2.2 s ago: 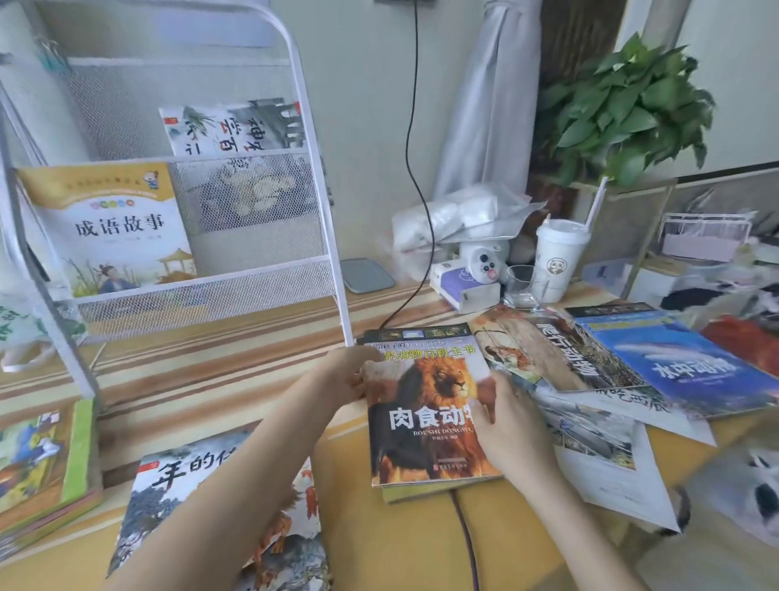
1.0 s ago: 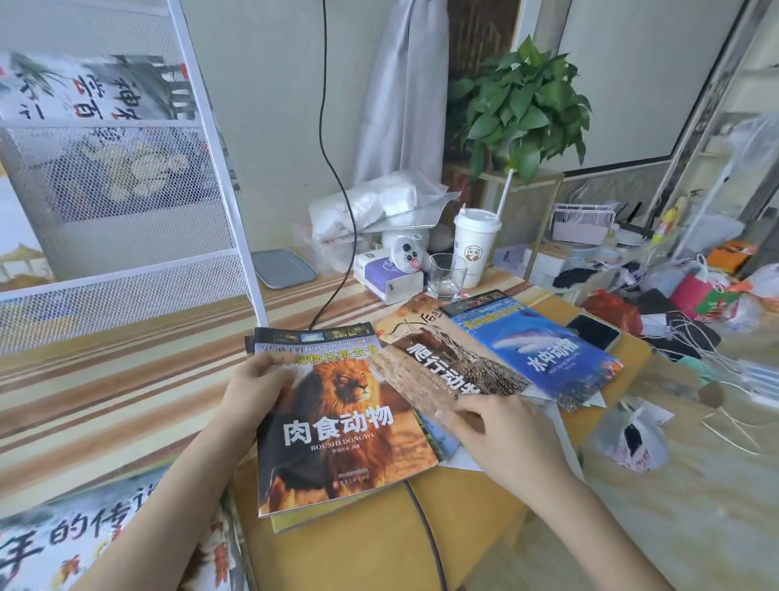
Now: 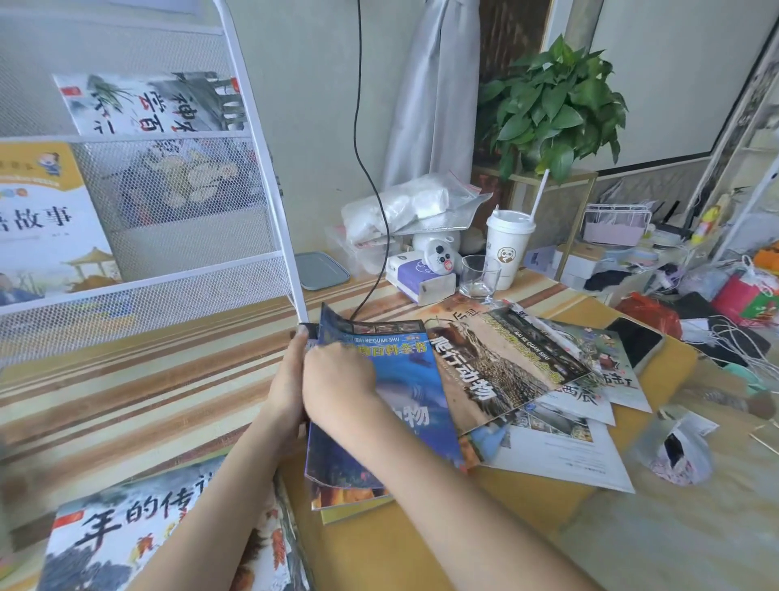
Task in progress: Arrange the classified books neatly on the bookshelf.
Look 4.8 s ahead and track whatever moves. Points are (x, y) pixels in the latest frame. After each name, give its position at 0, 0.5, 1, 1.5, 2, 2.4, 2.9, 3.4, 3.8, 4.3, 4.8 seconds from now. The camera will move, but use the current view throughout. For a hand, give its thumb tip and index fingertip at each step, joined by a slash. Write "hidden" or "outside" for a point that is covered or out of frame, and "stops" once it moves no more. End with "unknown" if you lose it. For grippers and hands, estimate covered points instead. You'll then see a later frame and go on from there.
lion cover book: (347, 497) (431, 460) hidden hidden hidden hidden hidden hidden hidden hidden hidden
blue aquatic animals book: (392, 402) (342, 398) (335, 414) (309, 481) (255, 444) hidden hidden hidden hidden hidden hidden
crocodile cover reptile book: (493, 363) (495, 363) (495, 353) (350, 404) (327, 435) (357, 359) (358, 355) (360, 352) (353, 335) (348, 311) (384, 350)
left hand: (316, 329)/(342, 357) (308, 358)/(304, 326) (294, 379)/(311, 340) (296, 330)/(311, 354) (303, 368)/(281, 332) (313, 280)/(262, 210) (221, 214)/(283, 211) (336, 334)/(302, 294) (321, 299)/(285, 279) (302, 266)/(263, 235) (320, 227)/(313, 241)
right hand: (321, 355)/(320, 353) (413, 398)/(437, 348) (469, 369)/(429, 323) (383, 443)/(353, 456) (365, 491)/(340, 500) (404, 330)/(410, 314) (407, 291)/(412, 286) (419, 295)/(395, 287) (408, 346)/(413, 333) (484, 301)/(517, 275) (445, 223)/(439, 228)

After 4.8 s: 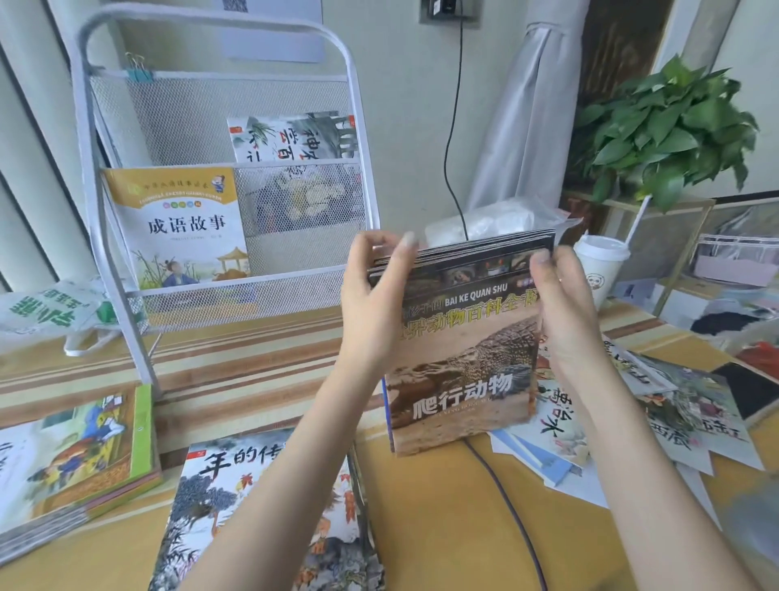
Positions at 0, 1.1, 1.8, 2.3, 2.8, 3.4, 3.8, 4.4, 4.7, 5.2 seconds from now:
crocodile cover reptile book: (463, 347) (380, 333) (283, 391) (277, 394) (306, 386) (304, 377) stops
Da Yu flood storybook (大禹治水): (557, 408) (557, 408) (557, 408) (557, 408) (557, 408) (545, 365) (539, 353) (503, 323) (478, 331) (463, 307)
orange archer storybook (后羿射日): (530, 337) (530, 337) (530, 337) (530, 337) (530, 337) (530, 337) (530, 337) (530, 337) (530, 337) (539, 357)
left hand: (416, 239)/(408, 251) (351, 340)/(348, 360) (274, 397)/(306, 401) (288, 396)/(348, 418) (309, 388)/(292, 402) (531, 424)/(528, 382) (509, 372)/(506, 351) (456, 338)/(466, 339) (450, 363)/(449, 357) (426, 348)/(432, 312)
right hand: (527, 242)/(521, 247) (393, 298)/(418, 261) (279, 369)/(279, 359) (289, 369)/(283, 353) (386, 366)/(378, 348) (529, 412)/(586, 351) (572, 390)/(590, 355) (545, 367)/(545, 352) (573, 338)/(573, 340) (525, 406)/(556, 355)

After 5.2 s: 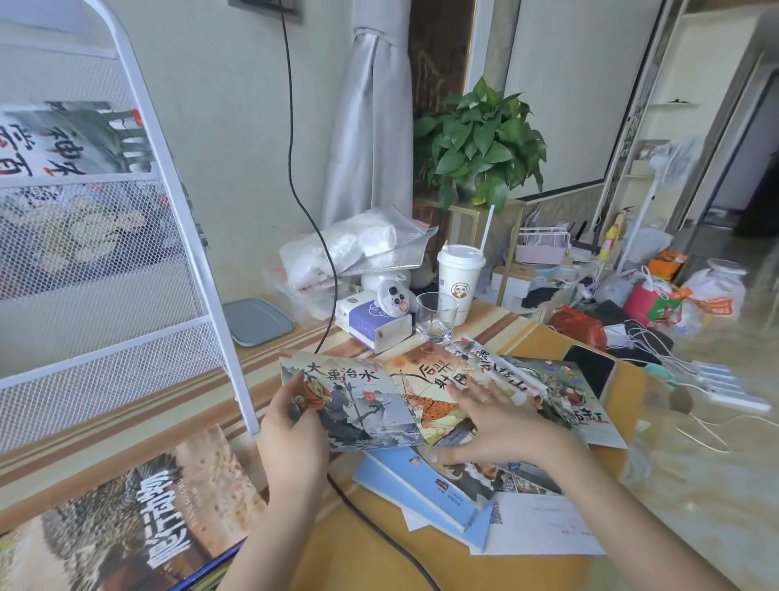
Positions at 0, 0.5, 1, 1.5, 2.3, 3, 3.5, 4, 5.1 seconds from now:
Da Yu flood storybook (大禹治水): (351, 402) (335, 377) hidden hidden hidden hidden hidden hidden hidden
orange archer storybook (后羿射日): (432, 388) (443, 348) (372, 401) (366, 406) (355, 383) hidden hidden hidden hidden
old man and mountain storybook (愚公移山): (499, 368) (499, 368) (499, 368) (471, 384) (393, 435) (379, 426) (385, 439) (338, 472) (351, 479)
Pigsy watermelon storybook (猪八戒吃西瓜): (549, 432) (549, 432) (549, 432) (549, 432) (549, 432) (499, 417) (468, 407) (413, 437) (344, 414)
Sima Guang water jar storybook (司马光砸缸): (572, 400) (572, 400) (572, 400) (572, 400) (572, 400) (572, 400) (572, 400) (572, 400) (544, 409)
left hand: (305, 417)/(304, 366) (289, 405)/(300, 365) (350, 431)/(319, 404) (311, 411)/(296, 378) (358, 424)/(324, 412) (342, 407)/(325, 397) (341, 418)/(360, 405) (334, 400)/(345, 381) (293, 388)/(274, 346)
right hand: (431, 454)/(446, 379) (478, 390)/(494, 399) (371, 424)/(371, 437) (462, 416)/(466, 396) (453, 477)/(457, 486) (470, 462)/(484, 421) (504, 454)/(458, 438) (416, 510)/(382, 484) (474, 456)/(495, 416)

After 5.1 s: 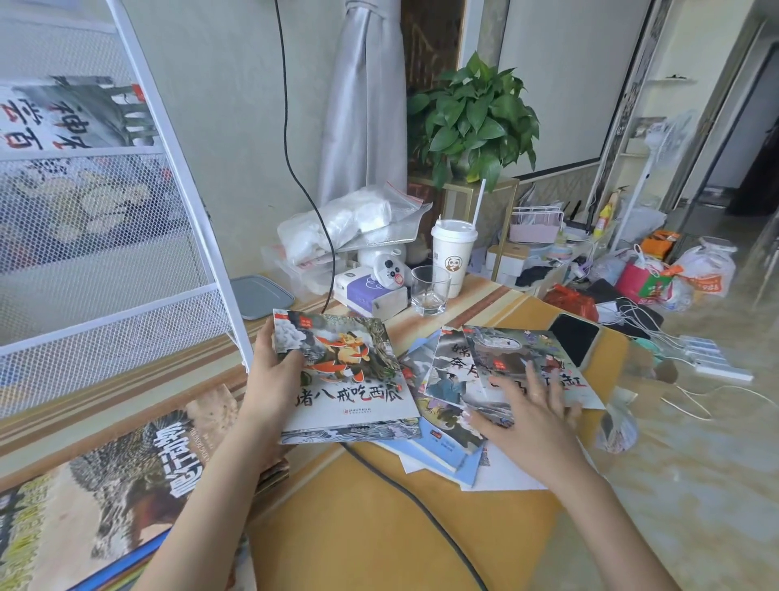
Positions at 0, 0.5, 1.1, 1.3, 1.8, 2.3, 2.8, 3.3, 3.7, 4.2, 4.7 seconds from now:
Sima Guang water jar storybook (司马光砸缸): (529, 366) (476, 334) (394, 358) (405, 330) (405, 386) (313, 387) (308, 417) (313, 405) hidden hidden hidden
gray-blue Yue Fei storybook (岳母刺字): (441, 408) (441, 408) hidden hidden hidden (463, 384) (454, 385) (495, 351) (340, 396) (304, 337) (285, 349)
light blue paperback: (438, 445) (438, 445) (438, 445) (438, 445) (438, 445) (438, 445) (438, 445) (438, 445) (438, 445) (438, 445) (425, 395)
left hand: (297, 351)/(277, 313) (308, 356)/(308, 313) (359, 369)/(364, 352) (379, 352)/(367, 298) (380, 313)/(369, 317) (321, 348)/(292, 354) (304, 388)/(291, 388) (306, 368)/(299, 370) (321, 332)/(319, 340) (285, 287)/(269, 288) (273, 293)/(254, 299)
right hand: (465, 410)/(485, 376) (507, 347)/(509, 354) (445, 344)/(480, 316) (455, 320)/(452, 311) (465, 276)/(438, 289) (518, 357)/(509, 357) (485, 381)/(493, 386) (571, 337)/(552, 341) (405, 331)/(403, 333) (504, 369)/(506, 377) (465, 354)/(474, 366)

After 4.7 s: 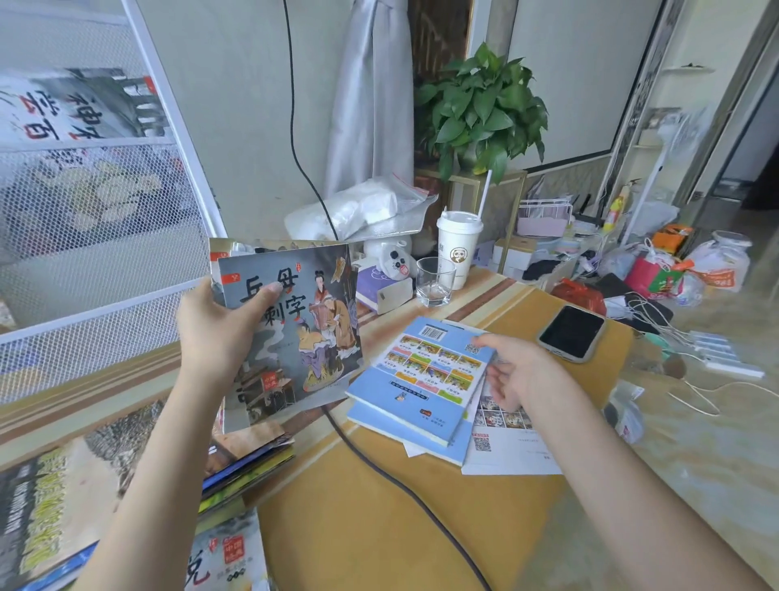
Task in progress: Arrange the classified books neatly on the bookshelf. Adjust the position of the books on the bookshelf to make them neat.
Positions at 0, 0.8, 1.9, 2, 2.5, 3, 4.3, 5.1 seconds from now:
gray-blue Yue Fei storybook (岳母刺字): (292, 331) (283, 334) (282, 334) (284, 334) (284, 333) (357, 355) (313, 366) (322, 332)
light blue paperback: (426, 375) (395, 365) stops
white-backed storybooks with golden axe cover: (509, 433) (505, 402) (455, 418) (457, 417) (489, 338) (458, 201) (425, 416) (431, 359)
left hand: (281, 281)/(263, 287) (276, 282)/(255, 284) (273, 281)/(251, 285) (274, 281)/(252, 285) (274, 280)/(255, 289) (323, 319)/(317, 327) (332, 367)/(339, 340) (356, 365)/(343, 315)
right hand: (468, 344)/(477, 355) (515, 370)/(522, 360) (449, 370)/(445, 371) (444, 364)/(443, 368) (498, 300)/(505, 290) (472, 258)/(467, 258) (428, 411)/(436, 352) (456, 331)/(467, 303)

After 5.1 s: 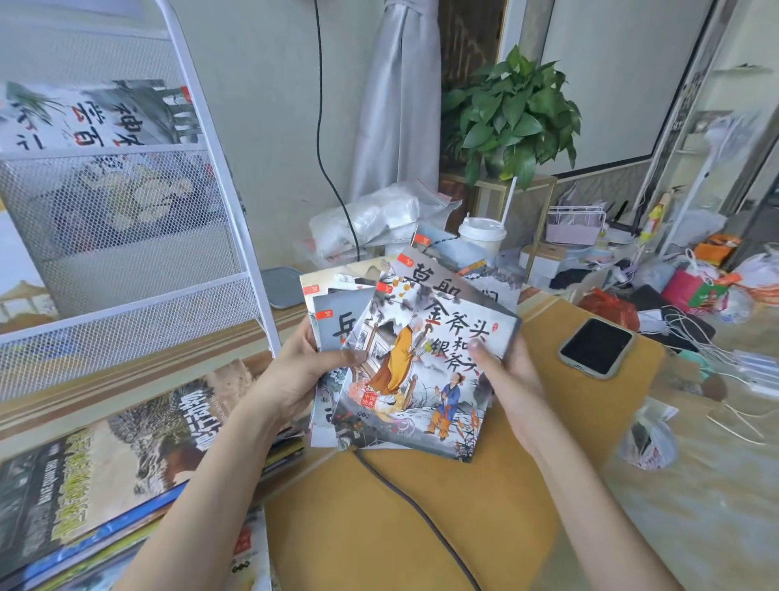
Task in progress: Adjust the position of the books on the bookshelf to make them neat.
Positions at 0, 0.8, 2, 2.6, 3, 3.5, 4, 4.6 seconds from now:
white-backed storybooks with golden axe cover: (424, 372) (391, 377) (394, 369) outside outside outside outside outside
left hand: (366, 369)/(357, 319) (341, 264)/(337, 310) (357, 307)/(336, 347) outside outside outside outside outside
right hand: (469, 340)/(482, 312) (422, 268)/(412, 290) (425, 296)/(423, 311) (213, 515)/(270, 456) (230, 545)/(258, 471) (246, 517)/(247, 496) (221, 533)/(221, 500) outside

